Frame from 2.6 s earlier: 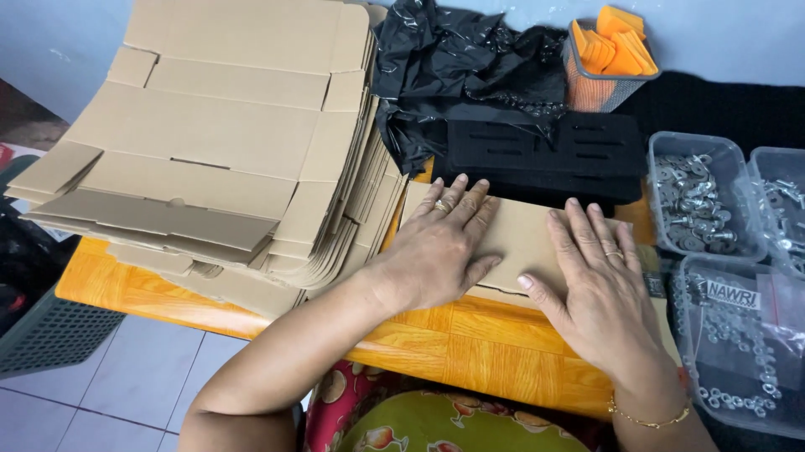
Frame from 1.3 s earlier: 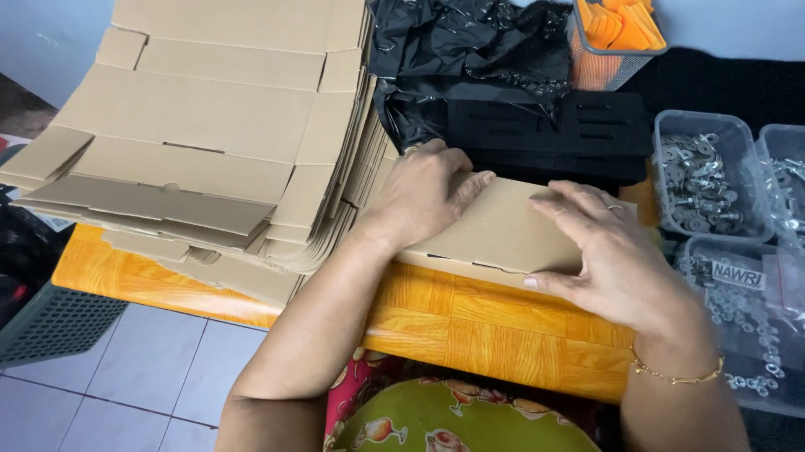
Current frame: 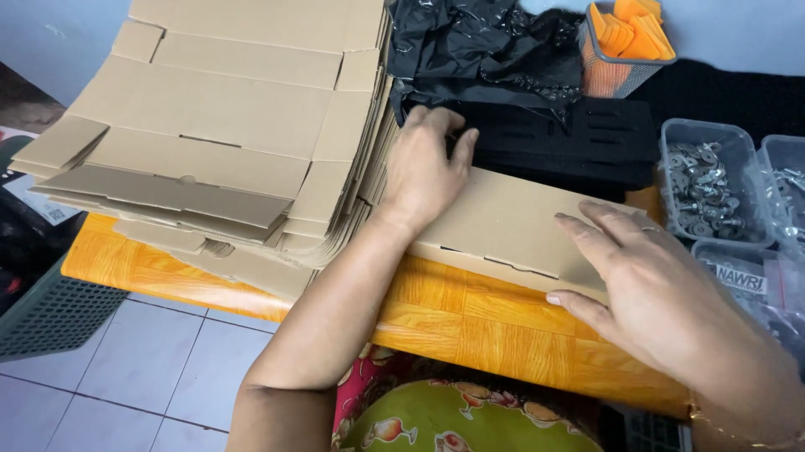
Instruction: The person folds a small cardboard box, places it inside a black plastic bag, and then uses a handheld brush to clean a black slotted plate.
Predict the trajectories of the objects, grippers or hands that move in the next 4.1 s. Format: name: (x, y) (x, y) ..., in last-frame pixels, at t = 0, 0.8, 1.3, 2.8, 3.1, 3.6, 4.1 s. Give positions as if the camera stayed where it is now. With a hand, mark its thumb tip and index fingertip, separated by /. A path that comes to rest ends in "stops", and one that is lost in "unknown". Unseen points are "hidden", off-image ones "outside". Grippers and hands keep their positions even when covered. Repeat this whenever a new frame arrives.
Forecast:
black plastic bag: (472, 75) (466, 39) (453, 41) (446, 45) (447, 43) (433, 62) (426, 62)
left hand: (472, 134)/(460, 124) (435, 44)/(436, 49) (438, 72)/(430, 58) (435, 72)/(436, 81) (439, 61)/(431, 93) (355, 25)/outside (347, 25)/(345, 50)
right hand: (556, 298)/(562, 213) (437, 89)/(443, 34) (475, 48)/(496, 61) (464, 70)/(473, 65) (465, 68)/(473, 59) (487, 67)/(496, 65) (473, 42)/(491, 76)

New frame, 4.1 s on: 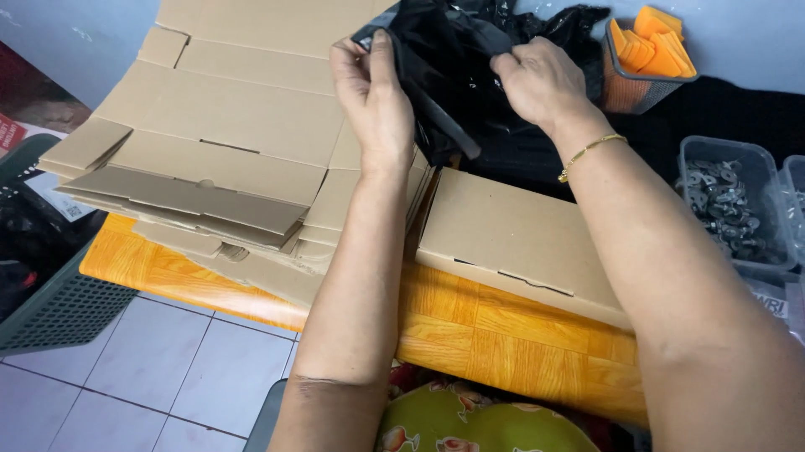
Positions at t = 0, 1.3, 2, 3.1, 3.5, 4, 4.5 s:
black plastic bag: (450, 75) (436, 99) (435, 101) (549, 119) (561, 116) (488, 91) (501, 107)
left hand: (375, 39)/(372, 62) (291, 44)/(308, 65) (293, 56)/(298, 66) (406, 42)/(410, 63) (456, 80)/(443, 68) (434, 63)/(426, 74) (408, 77)/(372, 75)
right hand: (496, 57)/(512, 90) (500, 39)/(495, 18) (503, 92)/(497, 68) (703, 20)/(722, 24) (676, 54)/(705, 32) (488, 187)/(511, 81) (523, 177)/(500, 172)

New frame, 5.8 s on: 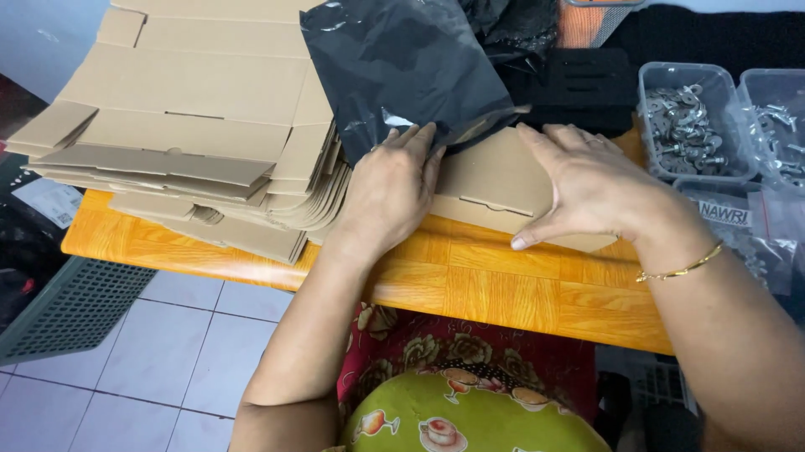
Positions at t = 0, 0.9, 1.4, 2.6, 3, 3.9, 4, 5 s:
small brown cardboard box: (516, 186) (576, 217) (534, 230) (547, 198) (557, 212) (556, 205) (548, 207) hidden
black plastic bag: (405, 69) (408, 96) (414, 85) (454, 90) (440, 111) (444, 97) (465, 100) (486, 114)
left hand: (440, 152)/(434, 124) (440, 165)/(471, 153) (440, 124)/(449, 141) (470, 178)/(464, 164) (495, 210)/(503, 202) (490, 120)/(481, 111) (512, 150)/(500, 133) (541, 165)/(500, 151)
right hand: (516, 253)/(522, 128) (631, 329)/(667, 190) (582, 334)/(598, 205) (551, 273)/(581, 178) (537, 264)/(584, 158) (505, 218)/(559, 138) (496, 210)/(559, 129) (571, 131)/(591, 120)

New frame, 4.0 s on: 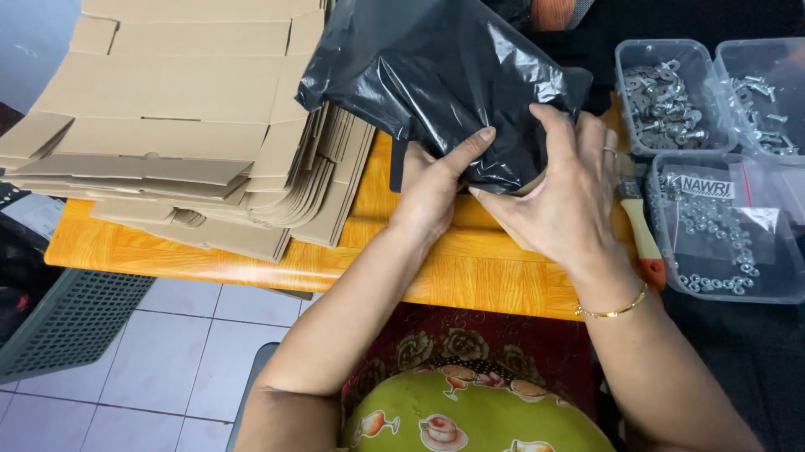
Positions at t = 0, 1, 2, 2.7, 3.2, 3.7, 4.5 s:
black plastic bag: (443, 85) (465, 98) (538, 117) (549, 135) (549, 138) (566, 170) (571, 199)
left hand: (491, 133)/(481, 117) (522, 147)/(483, 136) (390, 98)/(404, 96) (409, 109)/(418, 109) (406, 108)/(418, 113) (402, 119)/(416, 131) (491, 204)/(518, 175)
right hand: (481, 196)/(538, 109) (548, 110)/(569, 98) (646, 139)/(645, 100) (678, 148)/(675, 116) (785, 132)/(755, 177) (715, 120)/(706, 105) outside/(696, 42)

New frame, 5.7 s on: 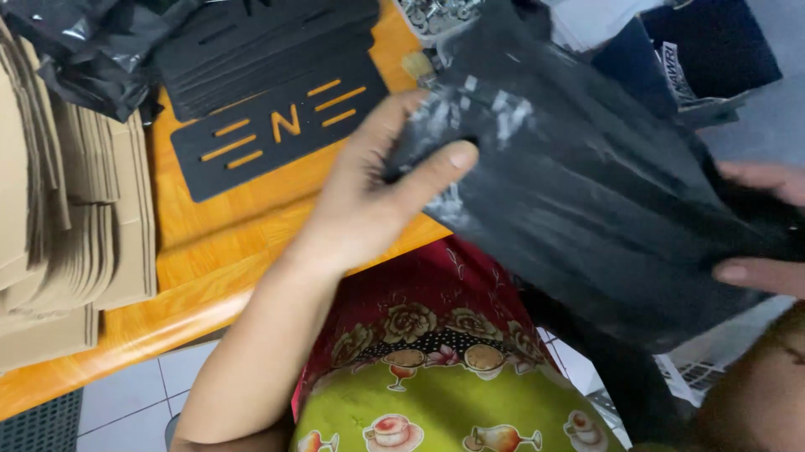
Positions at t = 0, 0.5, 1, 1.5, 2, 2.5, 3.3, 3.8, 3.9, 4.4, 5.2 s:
black plastic bag: (591, 188) (755, 285) (716, 286) (679, 252) (670, 243) (670, 236) (672, 239) (654, 236) (656, 243) hidden hidden
brush with orange-tipped handle: (420, 72) (420, 72) (420, 72) (420, 72) (420, 72) (420, 72) (420, 72) (420, 72) (420, 72) (420, 72) (409, 107)
black slotted plate with N cutout: (284, 123) (284, 123) (284, 123) (284, 123) (284, 123) (284, 123) (284, 123) (284, 123) (284, 123) (284, 123) (299, 147)
left hand: (466, 157)/(458, 115) (653, 256)/(639, 230) (636, 235)/(628, 225) (616, 236)/(600, 186) (608, 245)/(598, 223) (604, 237)/(593, 206) (599, 233)/(589, 202) (572, 256)/(591, 217) (579, 276)/(587, 249) (441, 259)/(468, 218) (255, 189)/(194, 157)

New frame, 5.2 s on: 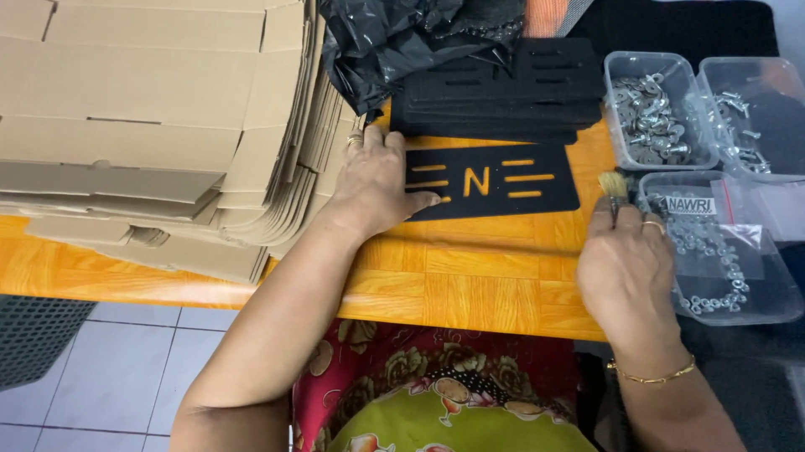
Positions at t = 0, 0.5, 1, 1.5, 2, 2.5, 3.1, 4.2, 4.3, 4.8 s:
brush with orange-tipped handle: (615, 201) (610, 215) (570, 195) (630, 156) (592, 173) (595, 212) (498, 202) (474, 212) (576, 146) (538, 148)
black slotted plate with N cutout: (477, 181) (473, 180) (485, 164) (486, 153) (482, 153) (486, 155) (487, 157) (483, 141) (483, 143) (499, 149)
left hand: (439, 201)/(401, 151) (420, 197)/(401, 153) (419, 138)/(415, 128) (411, 118)/(411, 110) (409, 118)/(405, 116) (410, 119)/(409, 118) (413, 110)/(418, 120) (402, 106)/(401, 110) (407, 108)/(408, 110) (415, 108)/(425, 111)
right hand: (611, 239)/(608, 199) (600, 249)/(617, 215) (579, 233)/(574, 199) (636, 189)/(631, 154) (618, 204)/(625, 173) (598, 204)/(618, 191) (496, 231)/(498, 217) (489, 247)/(488, 219) (562, 181)/(569, 158) (534, 185)/(545, 156)

